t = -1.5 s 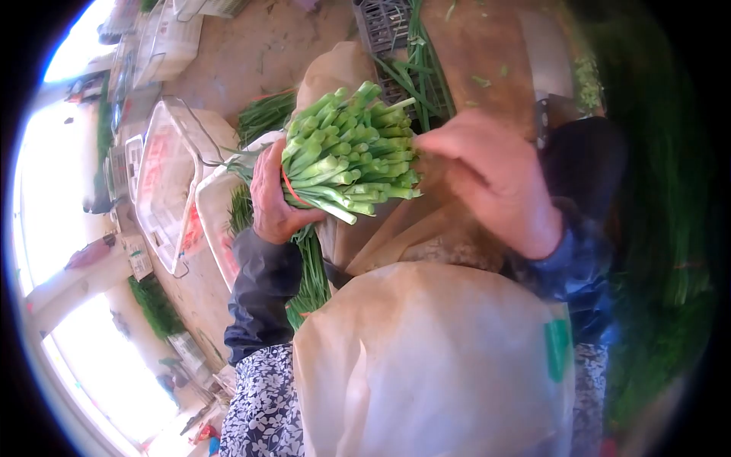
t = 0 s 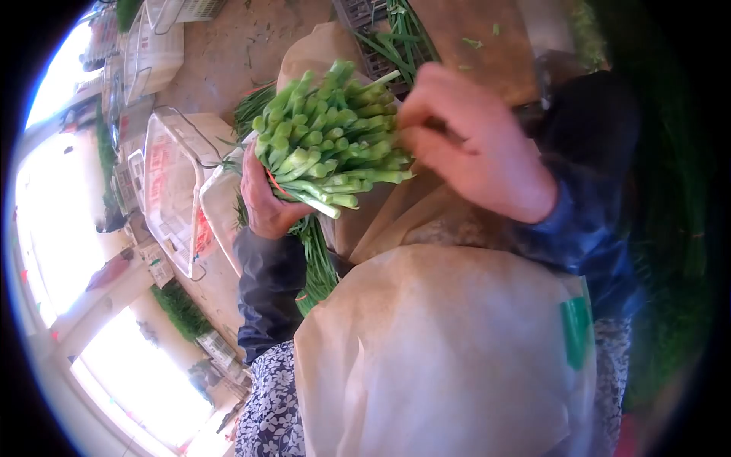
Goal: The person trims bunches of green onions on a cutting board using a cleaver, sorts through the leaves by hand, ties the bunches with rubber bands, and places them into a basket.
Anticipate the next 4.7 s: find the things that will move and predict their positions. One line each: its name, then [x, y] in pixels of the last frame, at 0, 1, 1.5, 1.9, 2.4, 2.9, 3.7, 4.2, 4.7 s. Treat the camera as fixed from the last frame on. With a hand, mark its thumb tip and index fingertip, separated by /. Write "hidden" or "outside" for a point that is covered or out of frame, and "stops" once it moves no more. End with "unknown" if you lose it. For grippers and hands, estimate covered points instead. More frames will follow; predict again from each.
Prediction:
right hand: [411, 135]/[417, 123] [406, 143]/[381, 119] [387, 144]/[376, 114] [392, 142]/[367, 129] [391, 143]/[374, 128] [393, 145]/[378, 132] [682, 195]/[688, 163] [385, 184]/[368, 164] [582, 122]/[577, 106]

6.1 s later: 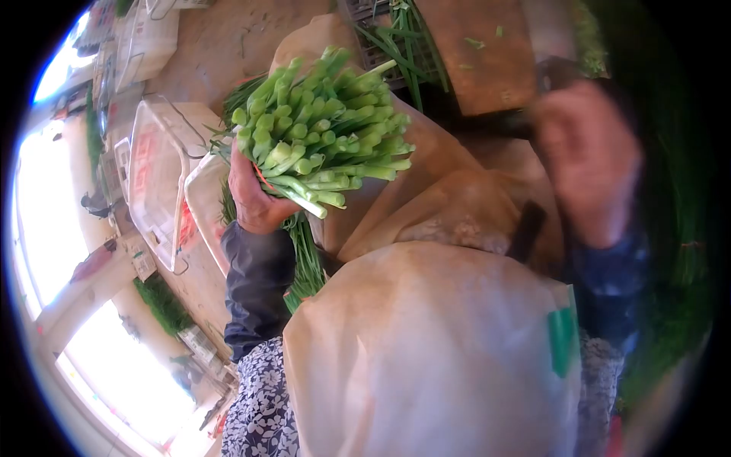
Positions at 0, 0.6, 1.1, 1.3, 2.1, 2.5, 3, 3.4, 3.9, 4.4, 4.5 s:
bunch of green onions with red band: [311, 135] [312, 138] [313, 133] [317, 135] [185, 193] [149, 324] [255, 244] [282, 201] [276, 195] [276, 217] [277, 216]
single green onion leaf: hidden hidden [467, 126] [648, 144] hidden hidden hidden hidden hidden hidden hidden
left hand: [323, 185]/[260, 124] [326, 184]/[256, 125] [327, 183]/[258, 118] [326, 185]/[257, 117] [214, 173]/[150, 156] [137, 311]/[118, 319] [250, 232]/[221, 234] [283, 177]/[256, 181] [274, 175]/[240, 171] [292, 254]/[258, 228] [303, 266]/[273, 238]
right hand: [581, 119]/[581, 111] [424, 161]/[403, 134] [555, 121]/[558, 109] [669, 193]/[673, 188] [349, 150]/[319, 113] [302, 135]/[277, 119] [326, 152]/[305, 139] [348, 148]/[329, 134] [373, 127]/[358, 112] [386, 116]/[376, 102] [384, 115]/[372, 101]

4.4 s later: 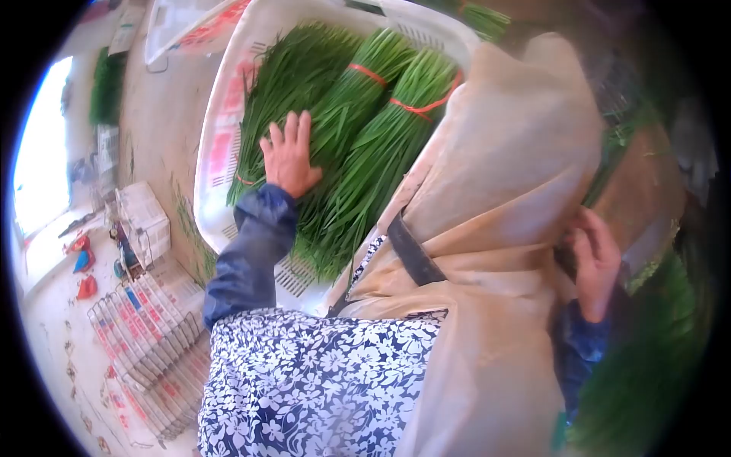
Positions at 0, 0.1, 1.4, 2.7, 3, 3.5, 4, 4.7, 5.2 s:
bunch of green onions with red band: [335, 120] [335, 119] [322, 133] [359, 105] [371, 96] [355, 113] [355, 113] hidden hidden
left hand: [314, 172]/[308, 113] [312, 192]/[314, 140] [311, 206]/[318, 183] [382, 76]/[361, 33] [393, 80]/[364, 26] [394, 171]/[371, 120] [390, 153]/[381, 118] [399, 121]/[399, 97] [338, 71]/[340, 49]
right hand: [578, 231]/[581, 209] [579, 228]/[581, 205] [581, 238]/[582, 217] [589, 241]/[593, 220] [590, 258]/[595, 240] [595, 249]/[600, 231] [611, 300]/[624, 289] [596, 360]/[610, 363] [556, 396]/[581, 402]

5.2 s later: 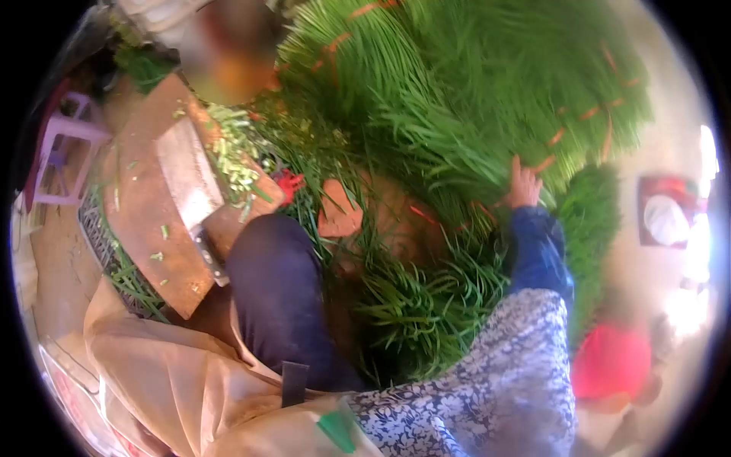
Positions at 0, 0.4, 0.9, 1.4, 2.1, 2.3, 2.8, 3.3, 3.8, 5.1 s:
bunch of green onions with red band: [474, 160] [492, 187] [160, 330] [127, 248] [128, 245] [137, 238] [132, 233] [145, 236] [147, 232] [135, 225]
steel cleaver: [188, 177] [188, 177] [195, 171] [201, 165] [166, 173] [170, 186] [165, 200] [187, 195] [196, 186] [194, 153]
left hand: [140, 413]/[129, 405] [101, 340]/[62, 320] unknown
right hand: [503, 201]/[519, 156] [525, 244]/[528, 203] unknown

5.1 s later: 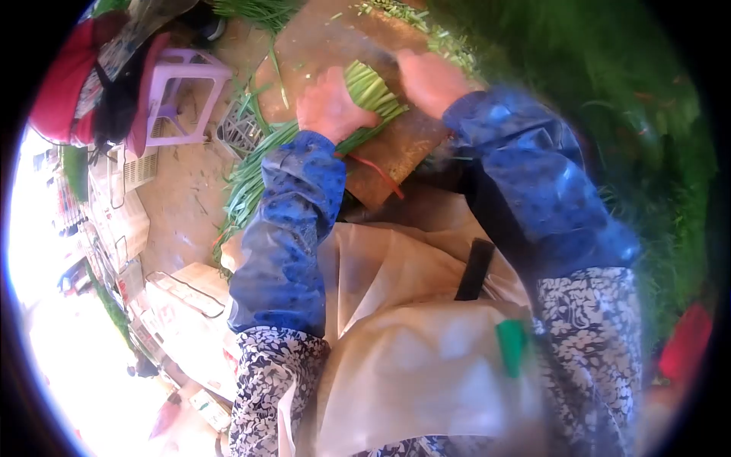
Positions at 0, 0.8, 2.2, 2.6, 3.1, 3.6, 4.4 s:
bunch of green onions with red band: [299, 131] [298, 133] [282, 269] [305, 251] [272, 265] [269, 257] [258, 267]
steel cleaver: [377, 48] [377, 47] [381, 63] stops
left hand: [374, 119]/[343, 81] [361, 130]/[314, 61] [212, 358]/[201, 342] [299, 279]/[240, 227] [233, 264]/[196, 232] [234, 273]/[187, 240] [246, 280]/[189, 246]
right hand: [411, 71]/[411, 70] [414, 88]/[419, 80] [330, 328]/[298, 323] [358, 328]/[335, 321] [351, 307]/[319, 284] [322, 307]/[290, 273] [250, 193]/[239, 188]

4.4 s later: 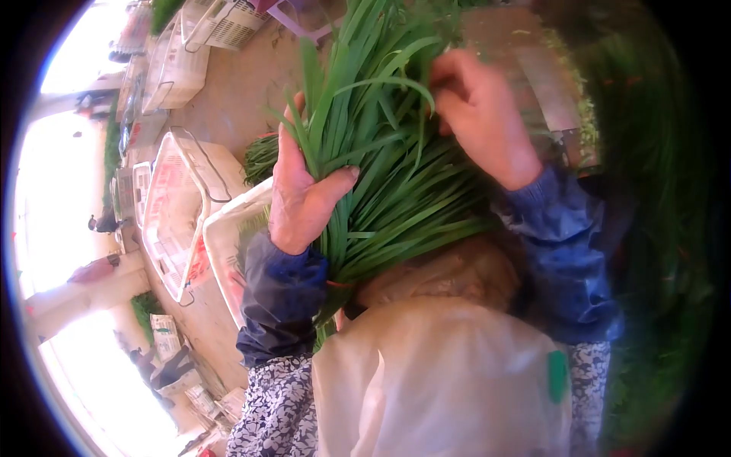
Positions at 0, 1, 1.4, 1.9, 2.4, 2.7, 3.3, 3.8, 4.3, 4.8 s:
bunch of green onions with red band: [377, 166] [388, 169] [405, 167] [404, 175] [384, 179] [389, 189] [379, 182] [376, 184] [373, 174] [364, 185]
left hand: [346, 170]/[302, 94] [366, 160]/[328, 97] [376, 157]/[338, 88] [372, 155]/[332, 82] [361, 166]/[319, 91] [352, 185]/[320, 115] [352, 193]/[310, 122] [338, 196]/[285, 131] [346, 196]/[294, 129] [336, 201]/[282, 133]
right hand: [434, 94]/[427, 80] [442, 72]/[442, 78] [483, 86]/[483, 79] [497, 107]/[507, 98] [411, 185]/[411, 175] [421, 208]/[414, 196] [404, 202]/[407, 195] [401, 190]/[397, 156] [403, 192]/[394, 175] [404, 207]/[393, 190]

